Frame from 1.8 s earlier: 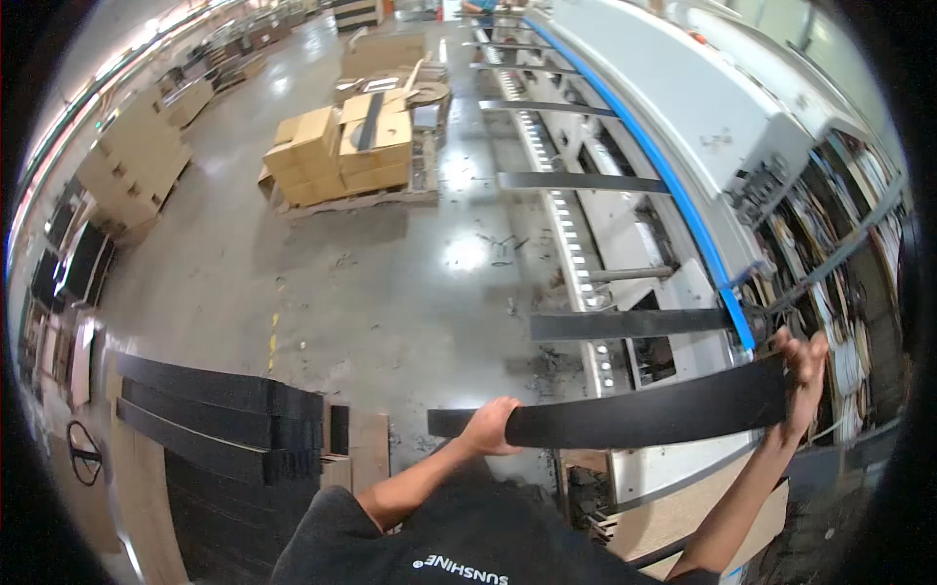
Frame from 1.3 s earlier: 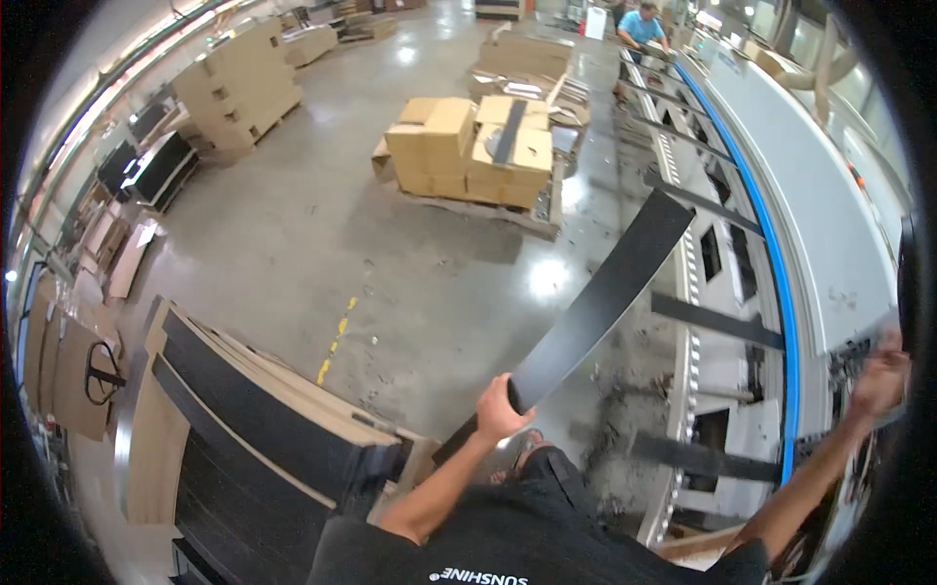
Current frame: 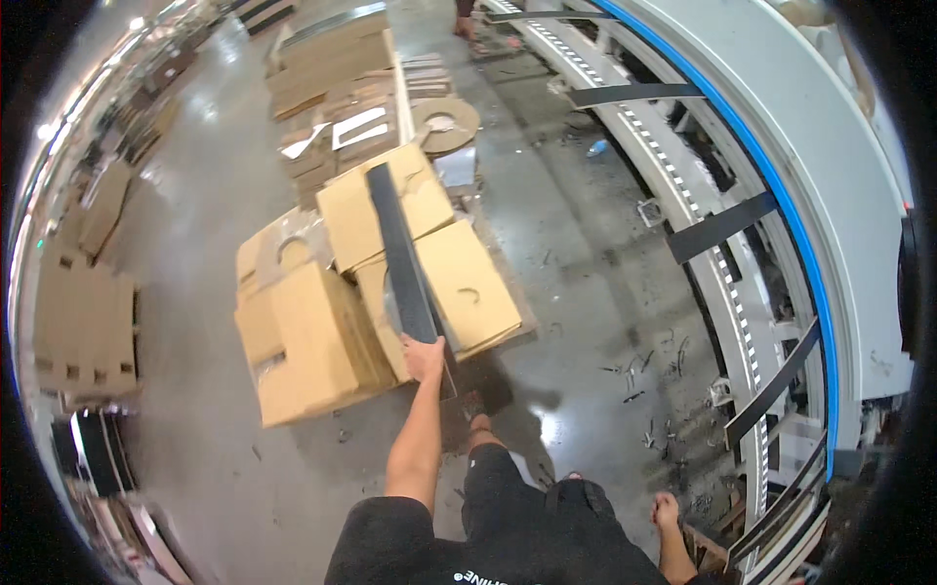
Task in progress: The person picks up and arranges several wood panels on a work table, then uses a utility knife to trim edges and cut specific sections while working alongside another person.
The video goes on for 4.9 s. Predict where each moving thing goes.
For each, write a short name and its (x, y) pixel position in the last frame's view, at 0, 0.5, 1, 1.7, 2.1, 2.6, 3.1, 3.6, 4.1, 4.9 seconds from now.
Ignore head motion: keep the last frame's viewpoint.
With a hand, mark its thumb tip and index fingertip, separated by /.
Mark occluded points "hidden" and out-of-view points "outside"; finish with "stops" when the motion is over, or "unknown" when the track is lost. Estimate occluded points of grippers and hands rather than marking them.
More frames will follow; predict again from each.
left hand: (443, 340)/(404, 338) (555, 331)/(554, 312) (616, 423)/(622, 406) (706, 538)/(707, 534) (751, 525)/(755, 521) (738, 575)/(742, 570) (741, 580)/(744, 575) outside/(747, 581) outside/(775, 577) (789, 558)/(805, 539)
right hand: (656, 494)/(652, 497) (556, 532)/(554, 530) (555, 543)/(554, 540) (528, 561)/(519, 561) outside outside outside outside outside outside

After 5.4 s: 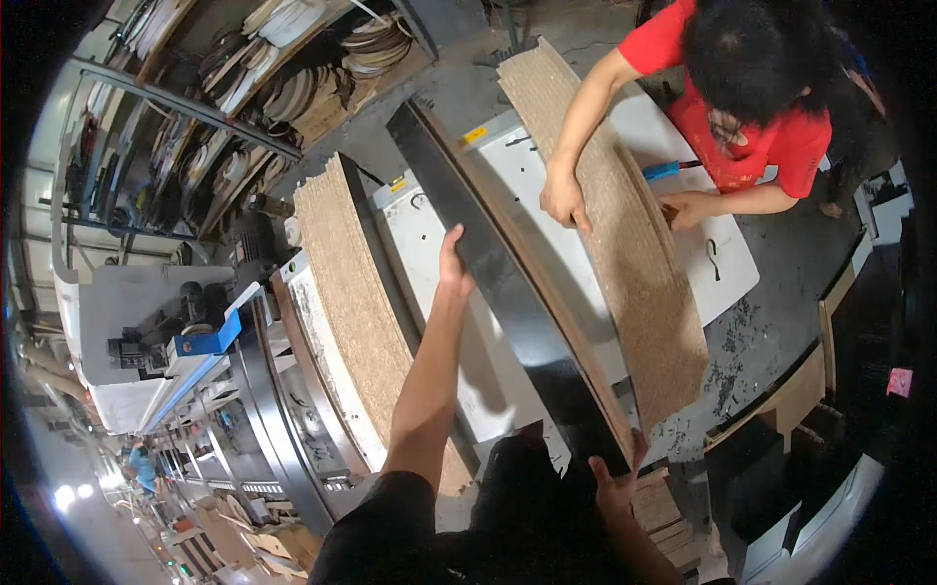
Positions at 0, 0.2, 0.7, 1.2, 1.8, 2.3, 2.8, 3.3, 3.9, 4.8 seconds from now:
narrow bundle of wood panels: (520, 292) (531, 283) (518, 275) (519, 279) (514, 286) (527, 282) (570, 249) (576, 248) (562, 252) (561, 260)
medium stack of wood panels: (627, 234) (627, 234) (627, 234) (627, 234) (627, 234) (652, 230) (671, 236) (677, 220) (676, 199) (664, 213)
left hand: (461, 227)/(474, 220) (460, 225)/(469, 224) (532, 255)/(457, 254) (522, 243)/(456, 217) (515, 240)/(456, 212) (525, 237)/(470, 206) (571, 210)/(516, 177) (578, 207)/(523, 176) (574, 216)/(509, 201) (356, 459)/(311, 452)
right hand: (593, 458)/(631, 431) (587, 462)/(646, 433) (560, 440)/(594, 427) (557, 449)/(605, 420) (629, 450)/(674, 401) (676, 370)/(717, 335) (690, 356)/(734, 324) (705, 350)/(747, 315) (719, 342)/(761, 312) (425, 464)/(419, 433)

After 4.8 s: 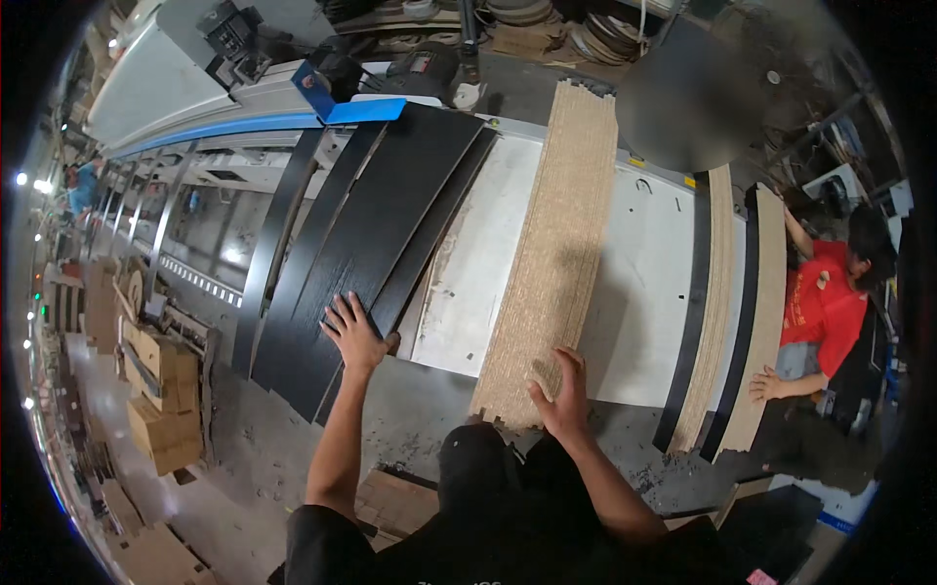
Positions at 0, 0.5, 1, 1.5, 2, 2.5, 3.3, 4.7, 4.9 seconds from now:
wide stack of wood panels: (556, 256) (556, 256) (556, 256) (558, 258) (534, 243) stops
bunch of black panel strips: (410, 241) (425, 222) (478, 220) hidden hidden hidden hidden hidden hidden
long black panel strip: hidden hidden (399, 262) (399, 262) (406, 226) (430, 214) hidden hidden hidden
bunch of black panel strips: hidden hidden hidden (310, 236) (310, 236) (310, 236) (310, 236) (340, 247) (342, 245)
left hand: (393, 335)/(348, 294) (391, 324)/(377, 315) (482, 253)/(463, 247) (438, 289)/(402, 257) (384, 328)/(380, 301) (430, 301)/(429, 281) (376, 279)/(366, 248) (315, 249)/(302, 261) (323, 248)/(314, 267)
right hand: (534, 386)/(561, 353) (603, 409)/(618, 398) (569, 393)/(588, 373) (536, 383)/(576, 354) (532, 371)/(562, 351) (502, 380)/(562, 358) stops

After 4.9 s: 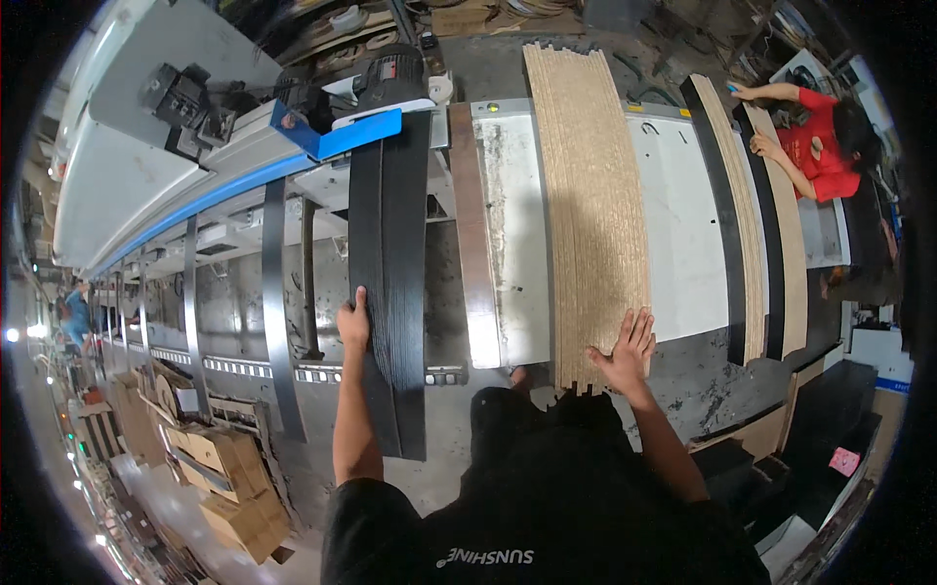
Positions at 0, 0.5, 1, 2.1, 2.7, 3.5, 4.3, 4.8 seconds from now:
wide stack of wood panels: (594, 216) (594, 216) (594, 216) (594, 216) (594, 216) (594, 216) (594, 216) (612, 227)
bunch of black panel strips: (388, 278) (387, 293) (412, 285) hidden hidden hidden hidden hidden
long black panel strip: (275, 307) (275, 307) (275, 307) (275, 307) (467, 210) hidden hidden hidden
long black panel strip: (190, 314) (190, 314) (190, 314) (190, 314) (190, 314) (190, 314) (536, 228) hidden
left hand: (363, 287)/(357, 309) (364, 319)/(357, 336) (417, 313)/(403, 308) (409, 258)/(363, 240) (471, 276)/(439, 249) (383, 287)/(329, 272) (517, 221)/(500, 213) (521, 250)/(498, 254)
right hand: (587, 350)/(633, 311) (583, 352)/(631, 312) (580, 347)/(629, 307) (580, 351)/(627, 310) (586, 350)/(632, 311) (585, 350)/(632, 310) (583, 349)/(629, 310) (607, 354)/(644, 332)

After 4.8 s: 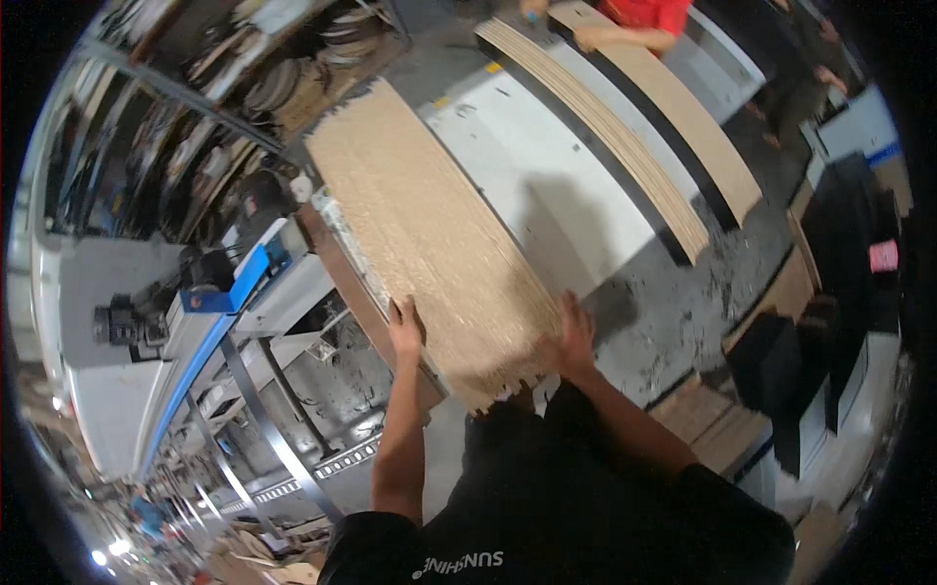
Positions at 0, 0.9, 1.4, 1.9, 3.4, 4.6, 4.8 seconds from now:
wide stack of wood panels: (435, 241) (443, 238) (438, 236) (435, 245) (522, 181) (489, 220) (489, 220)
long black panel strip: hidden hidden hidden hidden hidden (667, 262) (534, 583)
left hand: (409, 292)/(404, 300) (400, 296)/(382, 295) (409, 290)/(383, 292) (386, 264)/(381, 254) (476, 188)/(451, 209) (718, 393)/(678, 315) (632, 480)/(545, 440)
right hand: (536, 338)/(566, 295) (570, 311)/(546, 323) (571, 310)/(555, 319) (561, 322)/(540, 332) (672, 300)/(668, 297) (734, 363)/(733, 331) (642, 500)/(666, 449)

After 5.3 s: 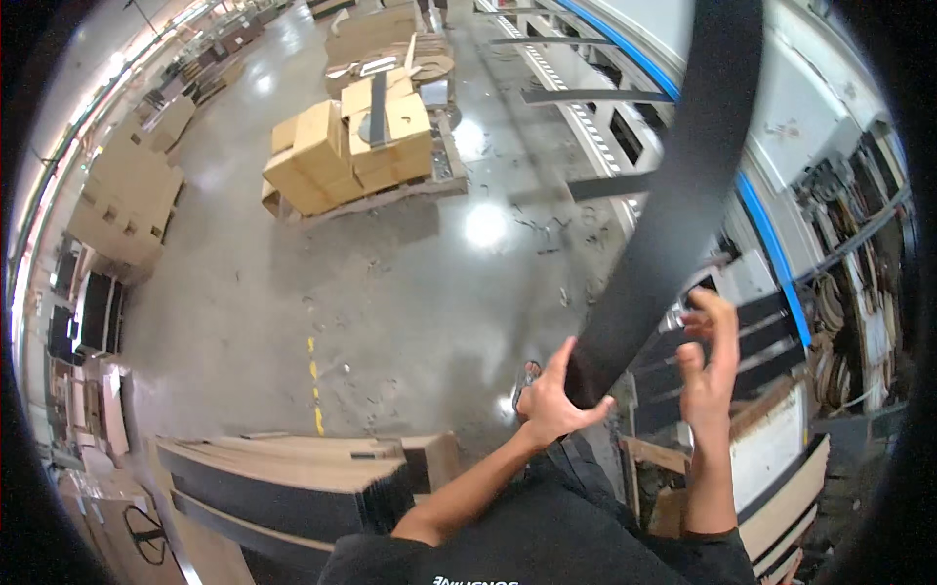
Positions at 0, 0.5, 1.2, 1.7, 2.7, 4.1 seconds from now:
long black panel strip: (676, 227) (389, 175) (369, 109) (382, 109) stops
left hand: (605, 396)/(566, 338) (405, 257)/(373, 248) (381, 143)/(360, 143) (421, 144)/(412, 138) (503, 247)/(523, 249) (673, 378)/(685, 365)
right hand: (699, 344)/(720, 309) (524, 266)/(529, 258) (519, 277)/(525, 288) (410, 50)/(417, 57) (305, 180)/(322, 122) (632, 482)/(632, 501)

